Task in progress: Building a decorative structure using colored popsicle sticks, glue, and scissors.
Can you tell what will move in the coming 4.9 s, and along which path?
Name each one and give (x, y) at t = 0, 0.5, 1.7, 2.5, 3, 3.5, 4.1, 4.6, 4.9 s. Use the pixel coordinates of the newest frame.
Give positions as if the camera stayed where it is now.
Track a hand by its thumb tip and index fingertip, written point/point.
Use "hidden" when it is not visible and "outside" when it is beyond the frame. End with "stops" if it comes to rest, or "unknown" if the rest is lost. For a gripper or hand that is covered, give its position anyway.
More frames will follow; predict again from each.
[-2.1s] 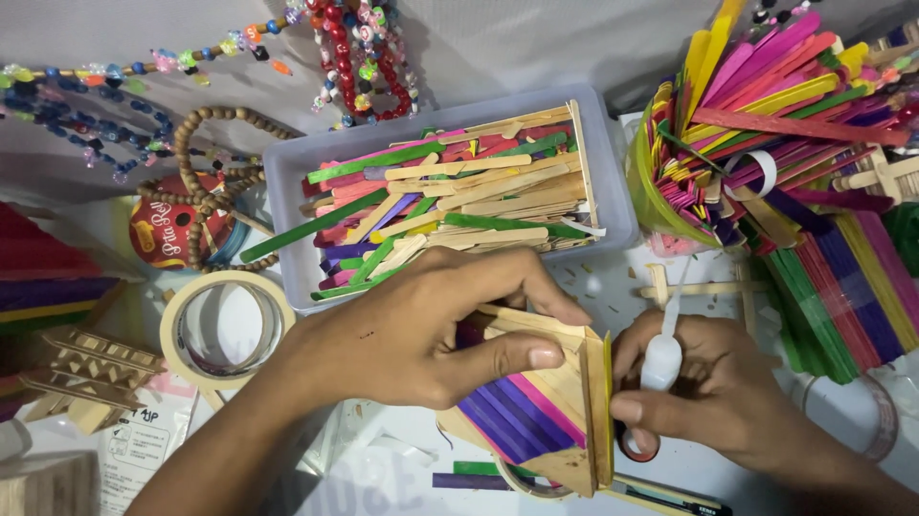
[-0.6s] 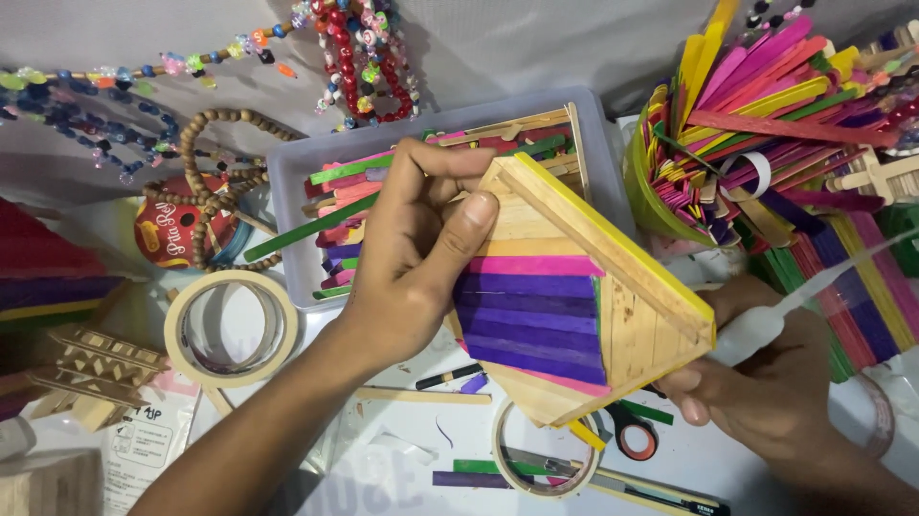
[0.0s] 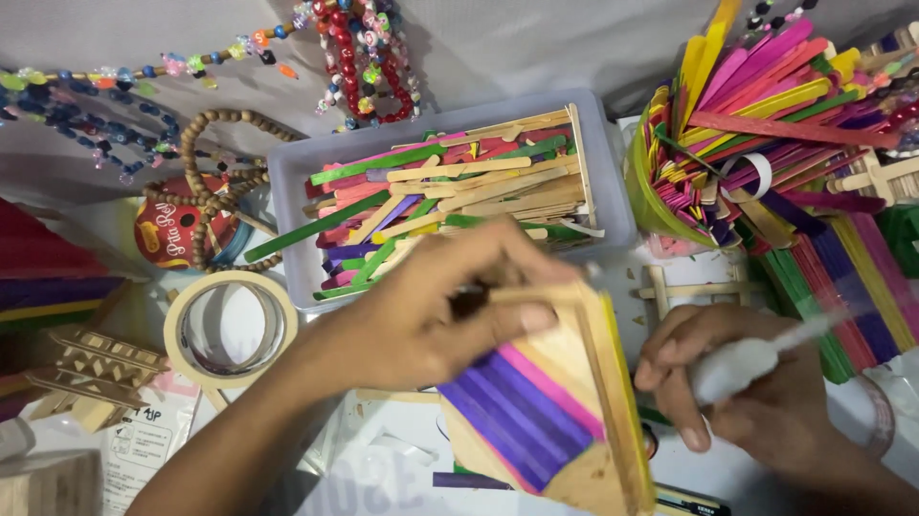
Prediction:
square popsicle stick panel: (549, 401) (544, 417) (492, 393) (397, 436) (448, 456) (484, 452) (480, 408) (486, 440) (482, 469)
small white glue bottle: (735, 367) (688, 347) (805, 332) (639, 311) stops
yellow popsicle stick: (577, 435) (577, 435) (577, 435) (577, 435) (577, 435) (599, 433) (613, 388) (601, 418) (549, 444)
left hand: (544, 318)/(564, 287) (573, 388)/(587, 362) (512, 429)/(565, 354) (453, 406)/(479, 320) (538, 416)/(541, 340) (550, 407)/(557, 344) (466, 325)/(496, 320) (498, 421)/(497, 400) (476, 447)/(490, 426)
right hand: (725, 421)/(670, 354) (638, 368)/(629, 362) (826, 318)/(746, 264) (628, 319)/(687, 349) (579, 454)/(588, 427) (614, 452)/(604, 420) (633, 406)/(647, 400) (613, 409)/(633, 418) (586, 437)/(594, 422)

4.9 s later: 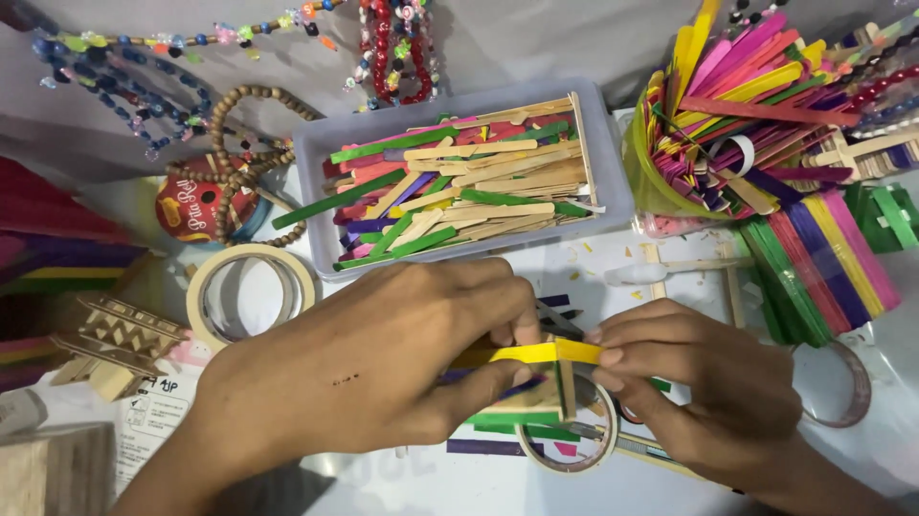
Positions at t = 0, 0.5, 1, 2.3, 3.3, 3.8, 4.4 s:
square popsicle stick panel: (517, 387) (529, 374) (537, 375) (467, 419) (460, 371) (444, 367) (556, 361)
yellow popsicle stick: (582, 353) (602, 348) (605, 329) (622, 304) (630, 292) (605, 314) (622, 311)
left hand: (509, 372)/(520, 356) (525, 377)/(539, 352) (550, 350)/(580, 322) (517, 337)/(542, 321) (527, 252)/(496, 265) (498, 331)/(513, 310) (561, 354)/(561, 323)
right hand: (602, 378)/(609, 361) (616, 370)/(626, 361) (629, 349)/(633, 332) (637, 325)/(636, 310) (640, 313)/(645, 295) (612, 336)/(622, 314) (624, 343)/(634, 329)

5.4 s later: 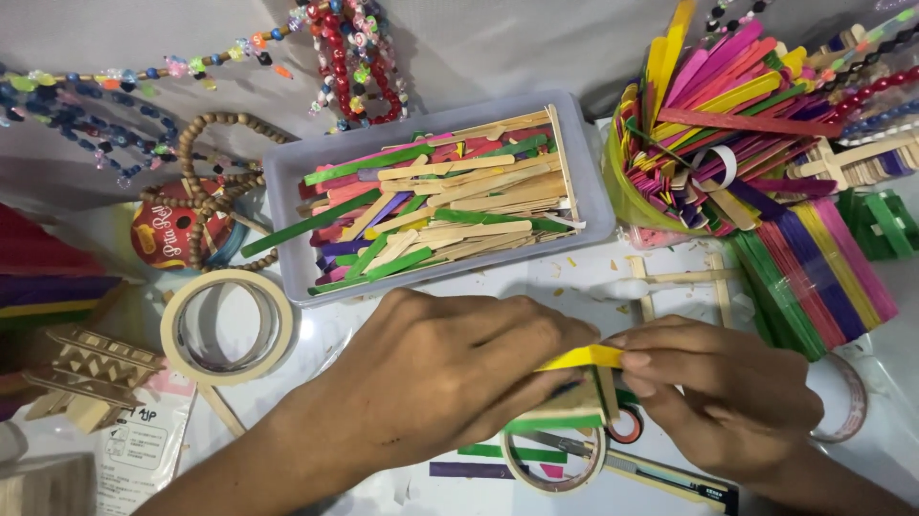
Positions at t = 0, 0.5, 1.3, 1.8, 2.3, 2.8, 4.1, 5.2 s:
square popsicle stick panel: (560, 394) (534, 446) (527, 454) (524, 454) (523, 454) (495, 433) (320, 272) (370, 391)
yellow popsicle stick: (609, 357) (602, 327) (585, 332) (584, 333) (603, 338) (570, 302) (310, 72) (448, 201)
dark green pencil: (537, 334) (537, 334) (537, 334) (537, 334) (537, 334) (537, 334) (537, 334) (679, 425)
left hand: (567, 363)/(556, 351) (564, 364)/(565, 317) (557, 363)/(558, 331) (552, 359)/(560, 322) (551, 350)/(559, 330) (520, 321)/(522, 298) (306, 142)/(290, 127) (395, 232)/(388, 220)
right hand: (631, 373)/(635, 358) (630, 334)/(636, 317) (605, 338)/(612, 330) (603, 344)/(604, 328) (605, 343)/(607, 330) (733, 329)/(668, 301) (659, 440)/(643, 401) (766, 489)/(704, 417)

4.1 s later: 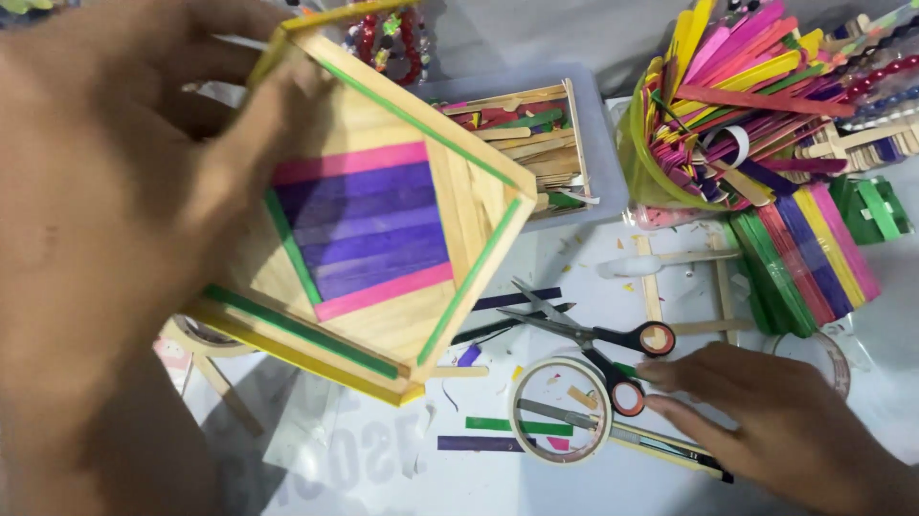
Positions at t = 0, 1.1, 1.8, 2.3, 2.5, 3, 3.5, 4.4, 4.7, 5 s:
square popsicle stick panel: (366, 222) (437, 338) (486, 417) (486, 407) (485, 407) (482, 407) (482, 406) (489, 416) (494, 434) (473, 416)
yellow popsicle stick: (352, 11) (490, 159) (561, 273) (560, 272) (561, 273) (558, 271) (558, 271) (568, 284) (584, 307) (601, 299)
dark green pencil: (510, 322) (685, 397) (629, 369) (617, 371) (618, 371) (612, 367) (614, 367) (689, 302) (666, 310) (687, 316)
left hand: (342, 89)/(325, 72) (434, 189)/(423, 178) (505, 286)/(506, 273) (507, 285)/(507, 276) (508, 289)/(510, 276) (505, 286)/(507, 273) (507, 286)/(509, 273) (511, 300)/(511, 283) (526, 323)/(525, 310) (509, 322)/(534, 259)
right hand: (662, 414)/(647, 377) (764, 458)/(704, 392) (635, 404)/(630, 373) (630, 407)/(616, 370) (627, 408)/(616, 371) (618, 396)/(612, 370) (623, 401)/(615, 372) (700, 312)/(657, 290) (617, 340)/(624, 301) (640, 315)/(636, 319)

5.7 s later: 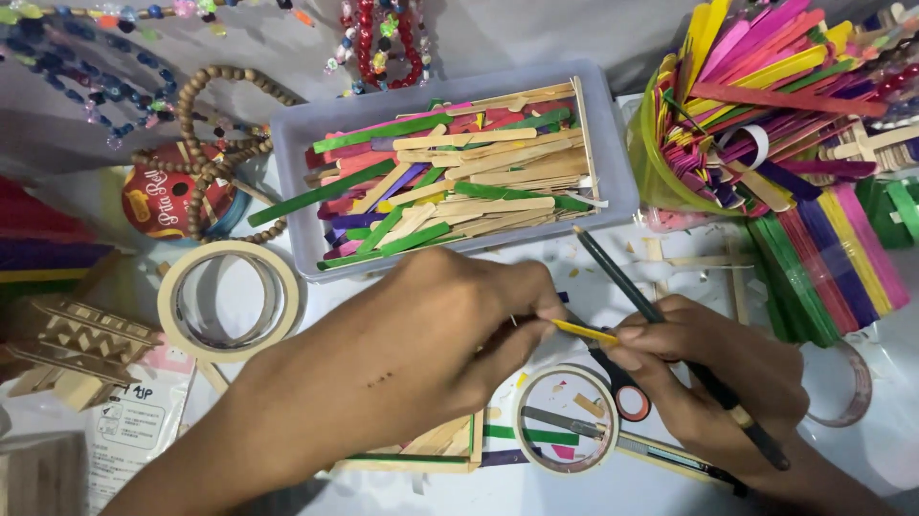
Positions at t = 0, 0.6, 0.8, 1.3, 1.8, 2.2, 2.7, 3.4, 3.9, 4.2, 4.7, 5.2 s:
yellow popsicle stick: (586, 333) (585, 216) (595, 207) (604, 181) (653, 256) (658, 244) (659, 248) (653, 246) (649, 245) (649, 244) (648, 252) (646, 256)
dark green pencil: (681, 347) (486, 374) stops
black and red scissors: (606, 358) (606, 358) (600, 338) (677, 369) hidden (604, 217) (601, 224) (603, 236) (602, 262) (602, 278) stops
left hand: (543, 322)/(538, 334) (521, 235)/(523, 244) (532, 232)/(533, 231) (537, 203)/(527, 214) (591, 271)/(574, 278) (602, 264)/(580, 285) (599, 269)/(584, 283) (598, 271)/(577, 283) (596, 265)/(573, 282) (592, 266)/(569, 282) (585, 276)/(569, 280) (576, 284)/(563, 279)
right hand: (618, 342)/(635, 335) (641, 393)/(616, 338) (642, 385)/(621, 341) (636, 444)/(638, 327) (610, 440)/(597, 315) (614, 429)/(602, 324) (620, 429)/(604, 328) (614, 423)/(601, 324) (608, 431)/(599, 328) (597, 436)/(602, 329) stops

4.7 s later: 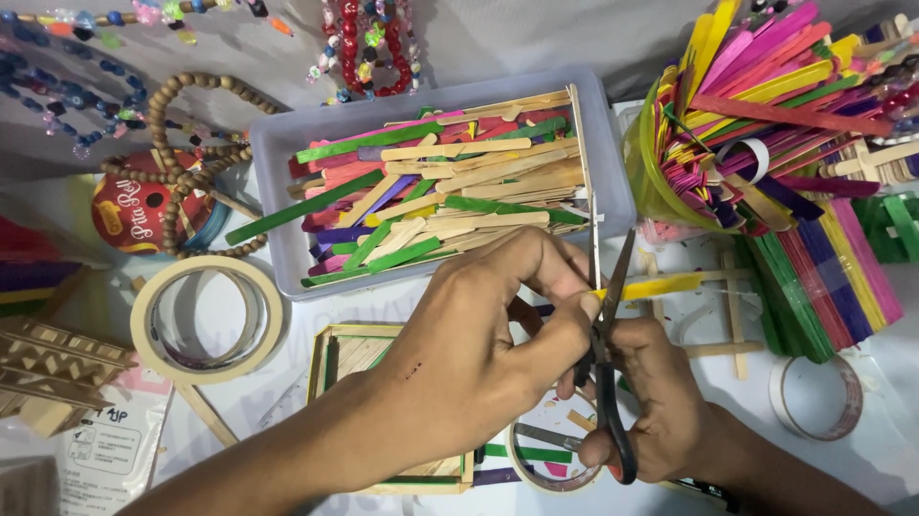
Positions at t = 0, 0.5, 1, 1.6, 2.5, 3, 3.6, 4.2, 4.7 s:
yellow popsicle stick: (649, 288) (647, 292) (647, 295) (651, 311) (651, 329) (583, 306) (515, 283) hidden hidden
black and red scissors: (600, 337) (600, 336) (597, 339) (602, 348) (604, 357) (653, 335) (608, 403) (580, 364) (580, 364)
tiny yellow stick piece: hidden hidden hidden hidden hidden (578, 328) (435, 231) (565, 335) (589, 371)
left hand: (581, 306)/(565, 311) (571, 313)/(559, 309) (575, 312)/(564, 316) (577, 333)/(571, 323) (583, 343)/(577, 341) (573, 342)/(554, 348) (407, 256)/(405, 251) (551, 332)/(560, 308) (566, 356)/(577, 338)
right hand: (588, 459)/(593, 354) (590, 458)/(591, 352) (572, 456)/(586, 349) (576, 464)/(585, 344) (576, 467)/(588, 346) (607, 466)/(614, 320) (628, 508)/(577, 326) (610, 399)/(601, 350) (583, 387)/(582, 339)

